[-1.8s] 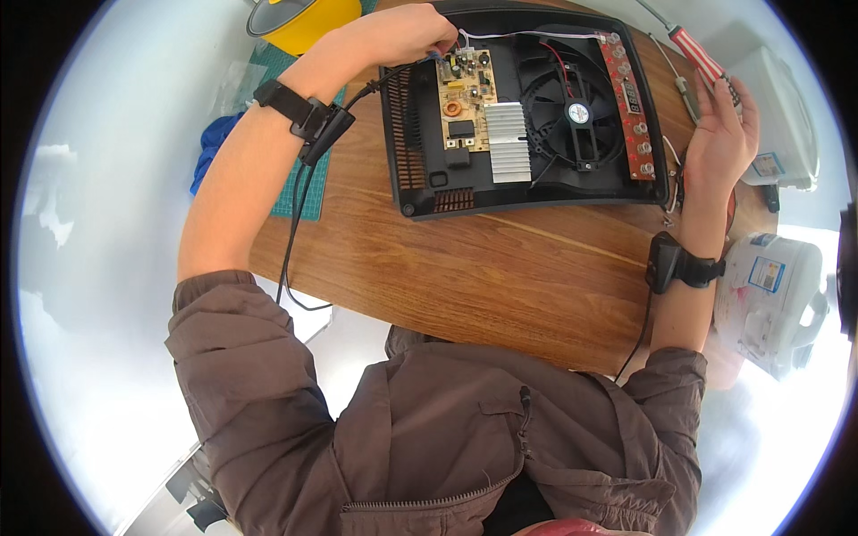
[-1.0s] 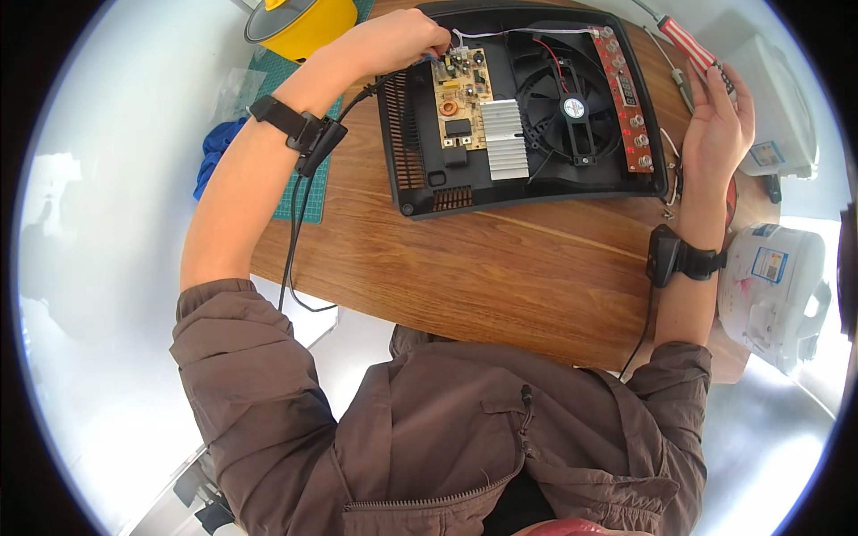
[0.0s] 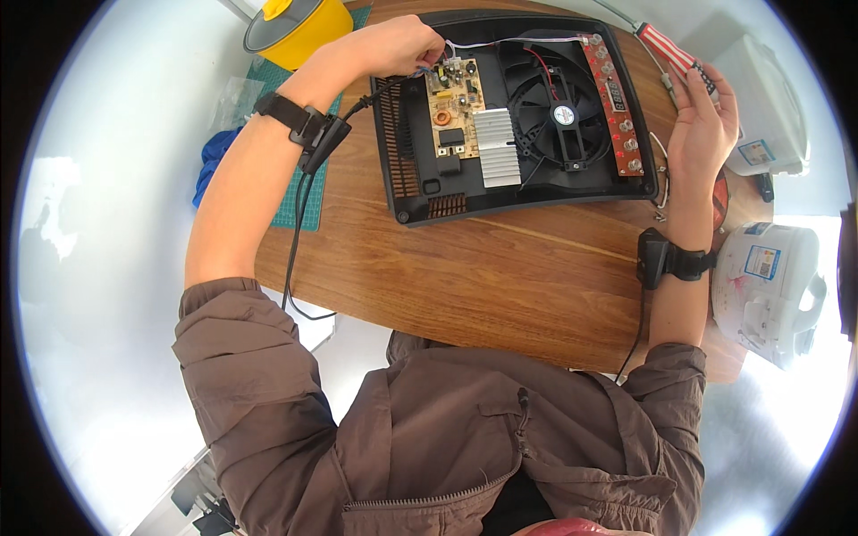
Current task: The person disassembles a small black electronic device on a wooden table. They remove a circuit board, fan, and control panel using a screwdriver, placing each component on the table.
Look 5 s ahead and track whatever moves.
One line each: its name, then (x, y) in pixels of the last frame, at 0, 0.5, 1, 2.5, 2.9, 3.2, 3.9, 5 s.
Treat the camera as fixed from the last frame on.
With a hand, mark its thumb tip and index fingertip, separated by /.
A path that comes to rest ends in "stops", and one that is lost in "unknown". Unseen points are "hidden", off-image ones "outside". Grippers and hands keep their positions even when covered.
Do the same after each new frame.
red and white striped screwdriver: (666, 50) (658, 50) (657, 51) hidden hidden hidden hidden (696, 61)
circuit board with heat sink: (468, 121) (468, 121) (468, 121) (468, 121) (468, 121) (468, 121) (468, 121) (480, 137)
left hand: (417, 61)/(423, 58) (417, 62)/(422, 56) (419, 59)/(422, 56) (643, 152)/(647, 151) (641, 117)/(639, 115) (639, 112)/(640, 114) (665, 99)/(669, 101) (487, 125)/(488, 106)

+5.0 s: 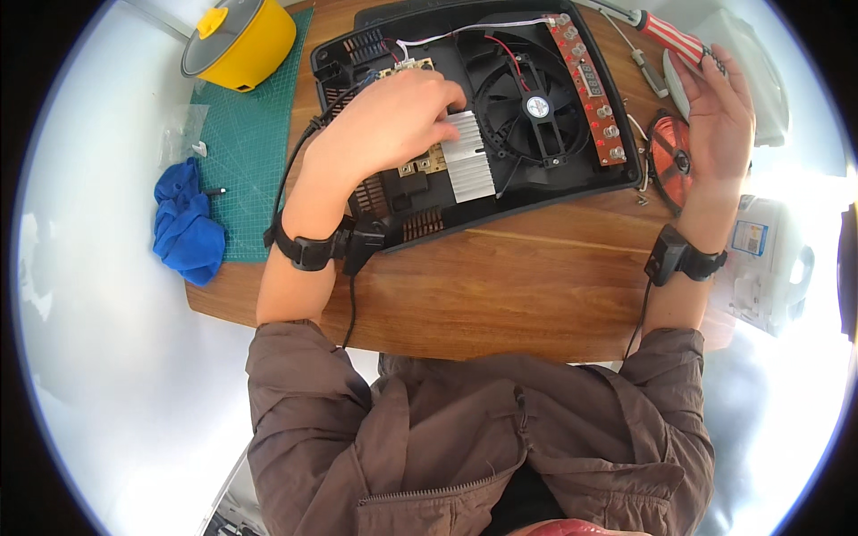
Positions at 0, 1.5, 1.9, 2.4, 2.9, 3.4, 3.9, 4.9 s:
red and white striped screwdriver: (670, 36) (634, 37) (631, 38) (629, 39) (555, 71) (497, 131) hidden hidden
circuit board with heat sink: (442, 141) (417, 111) (436, 149) (333, 67) (299, 62) (338, 92) (520, 109) (511, 92)
left hand: (449, 129)/(448, 108) (456, 197)/(476, 134) (418, 196)/(475, 104) (249, 7)/outside (202, 44)/(234, 16) (235, 34)/outside (563, 156)/(499, 1) (478, 86)/(516, 33)
right hand: (713, 65)/(706, 47) (684, 58)/(678, 41) (680, 59)/(674, 41) (681, 60)/(672, 44) (597, 66)/(592, 49) (534, 146)/(533, 122) (528, 188)/(517, 63) (585, 86)/(556, 61)

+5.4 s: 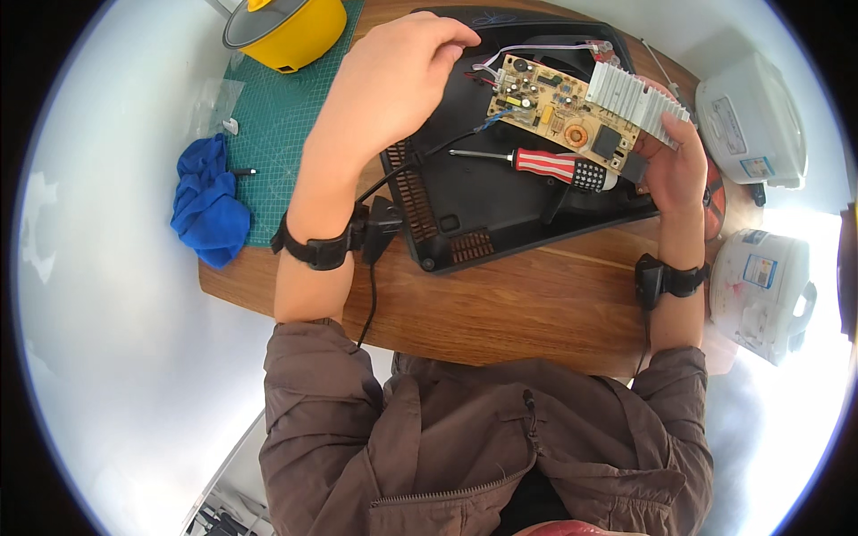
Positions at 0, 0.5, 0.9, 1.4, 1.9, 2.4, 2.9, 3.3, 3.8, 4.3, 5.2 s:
circuit board with heat sink: (579, 114) (580, 109) (581, 108) (581, 105) (580, 105) (584, 106) (588, 107) (585, 106) (604, 93) (604, 98) (594, 102)
white ribbon cable: (530, 47) (531, 47) (535, 47) (534, 43) (542, 46) (551, 48) (558, 50) (560, 49) (506, 42) (483, 38) (560, 50)
left hand: (460, 49)/(468, 41) (477, 64)/(478, 58) (486, 77)/(477, 67) (493, 67)/(470, 59) (492, 63)/(471, 55) (496, 57)/(474, 50) (502, 61)/(480, 55) (501, 55)/(475, 53) (490, 43)/(466, 43) (442, 37)/(435, 26) (496, 45)/(483, 45)
right hand: (668, 113)/(633, 82) (666, 119)/(640, 82) (661, 124)/(646, 86) (658, 127)/(648, 88) (654, 127)/(649, 92) (653, 128)/(657, 102) (657, 131)/(662, 104) (650, 129)/(657, 109) (674, 116)/(675, 99) (690, 114)/(678, 94) (675, 133)/(676, 106)

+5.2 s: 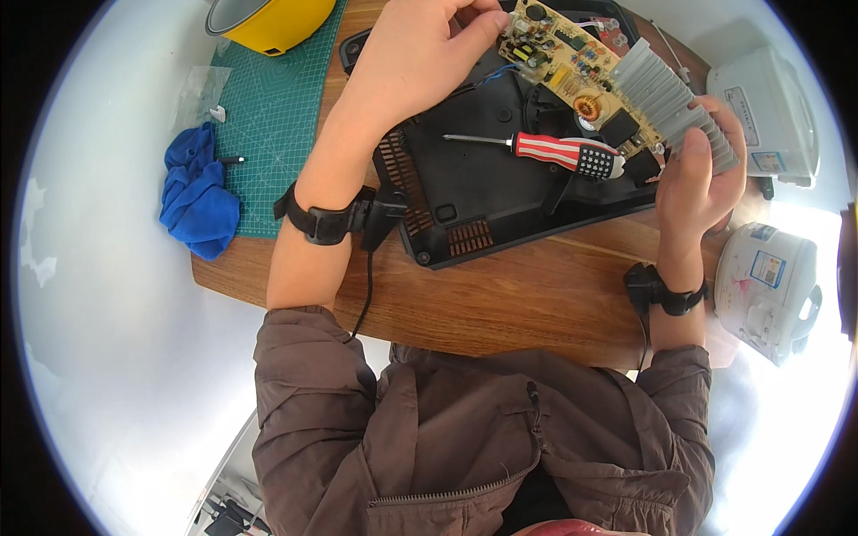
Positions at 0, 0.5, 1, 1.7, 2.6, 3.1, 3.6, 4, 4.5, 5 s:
black power cord: (376, 152) (376, 152) (376, 152) (376, 152) (376, 152) (485, 76) hidden hidden hidden hidden
left hand: (501, 19)/(486, 19) (501, 33)/(487, 38) (499, 31)/(481, 36) (490, 19)/(468, 33) outside/(438, 11) (518, 91)/(507, 65) (526, 85)/(535, 64) (519, 76)/(531, 62) (538, 59)/(553, 44) (534, 53)/(545, 51)
right hand: (694, 123)/(695, 95) (683, 133)/(687, 100) (675, 134)/(684, 102) (666, 125)/(675, 100) (710, 117)/(691, 87) (699, 106)/(674, 86) (686, 99)/(662, 85) (683, 94)/(661, 82) (688, 95)/(672, 77) (684, 96)/(670, 80)

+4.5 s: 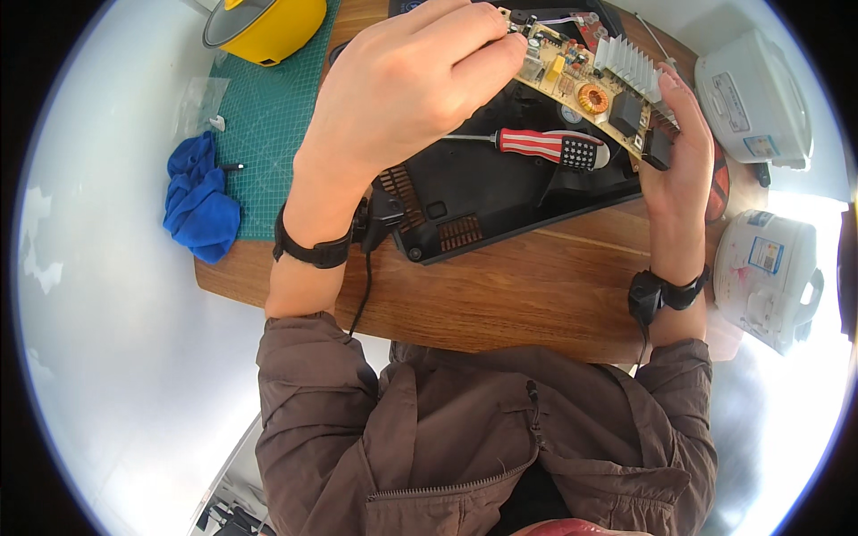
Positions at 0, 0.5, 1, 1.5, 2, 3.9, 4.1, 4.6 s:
left hand: (508, 54)/(519, 38) (504, 49)/(512, 46) (509, 47)/(522, 42) (512, 57)/(532, 45) (502, 84)/(511, 80) (501, 56)/(525, 42) (507, 53)/(527, 38) (495, 63)/(487, 50)
right hand: (669, 81)/(654, 65) (665, 82)/(652, 69) (664, 80)/(653, 67) (664, 81)/(656, 70) (664, 79)/(657, 67) (651, 77)/(645, 68) (655, 79)/(649, 67) (680, 81)/(695, 61)

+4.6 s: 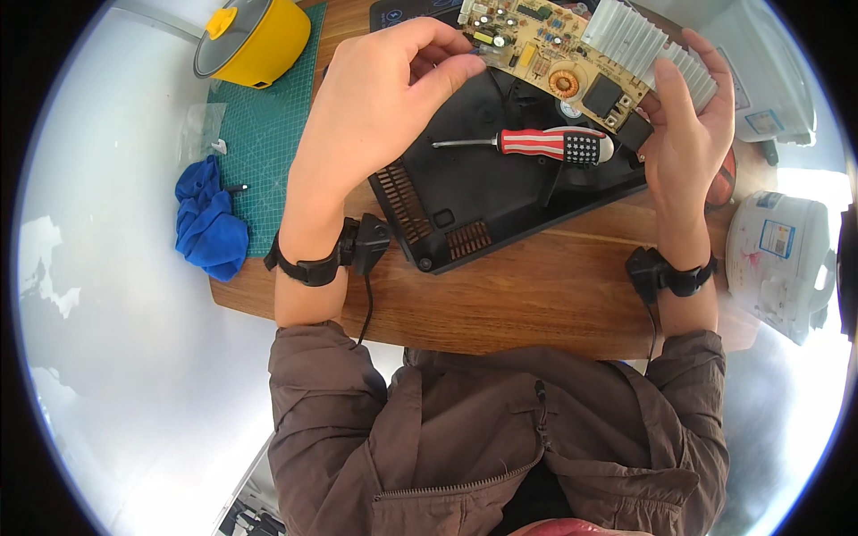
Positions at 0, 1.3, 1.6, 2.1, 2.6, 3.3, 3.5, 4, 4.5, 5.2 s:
circuit board with heat sink: (586, 60) (596, 44) (669, 31) outside (327, 1) (253, 168) (261, 171) stops
black power cord: hidden (354, 155) (285, 198) (139, 283) (230, 77) (184, 92) (237, 137) (296, 161) stops
left hand: (466, 66)/(459, 53) (382, 142)/(399, 108) (291, 235)/(291, 242) (60, 164)/(82, 159) unknown
right hand: (665, 59)/(680, 36) (689, 63)/(699, 49) (726, 65)/(739, 61) (719, 19)/(732, 23) outside (274, 150)/(280, 135) (283, 172)/(293, 156) (351, 252)/(320, 238) (696, 110)/(679, 88) (582, 169)/(583, 128)

